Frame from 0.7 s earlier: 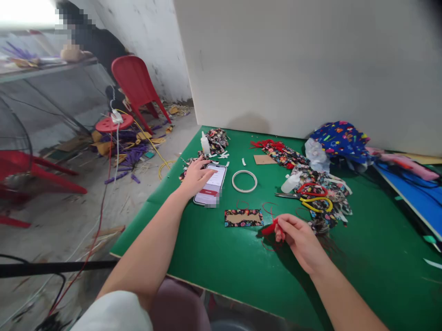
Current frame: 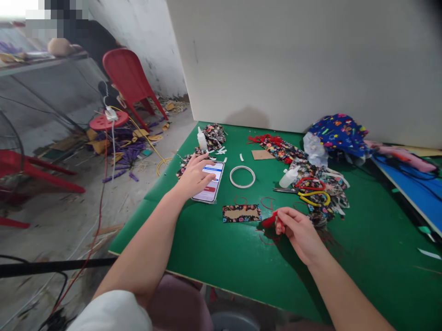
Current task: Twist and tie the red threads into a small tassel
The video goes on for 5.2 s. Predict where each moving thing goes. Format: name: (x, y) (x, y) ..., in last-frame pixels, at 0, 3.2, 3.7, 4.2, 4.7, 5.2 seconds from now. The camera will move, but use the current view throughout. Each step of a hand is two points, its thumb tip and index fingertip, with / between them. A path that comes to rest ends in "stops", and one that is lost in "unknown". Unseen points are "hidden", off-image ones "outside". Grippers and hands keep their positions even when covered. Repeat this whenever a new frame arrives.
red thread tassel bundle: (268, 222) (262, 228) (271, 229) (282, 232) (228, 190) (223, 187)
right hand: (277, 212)/(275, 216) (267, 221)/(266, 223) (271, 220)/(267, 221) (279, 218)/(274, 221) (274, 233)/(272, 211) (278, 213)/(274, 209)

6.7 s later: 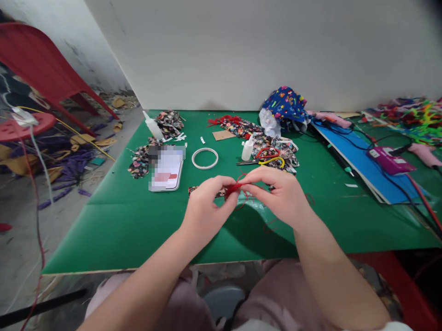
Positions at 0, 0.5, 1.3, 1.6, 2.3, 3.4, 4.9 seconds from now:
left hand: (234, 192)/(238, 189) (234, 180)/(238, 186) (231, 185)/(230, 181) (235, 187)/(234, 183) (235, 190)/(235, 185) (235, 192)/(238, 189) (233, 188)/(226, 185)

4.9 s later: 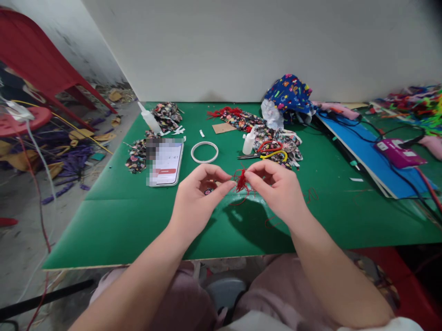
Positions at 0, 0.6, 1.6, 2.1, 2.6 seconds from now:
red thread tassel bundle: (241, 182) (263, 217) (247, 221) stops
left hand: (233, 183)/(227, 179) (233, 184)/(234, 183) (234, 190)/(237, 187) stops
right hand: (247, 174)/(246, 179) (267, 203)/(267, 204) (252, 213)/(254, 216) (251, 210)/(252, 213) (251, 210)/(253, 211)

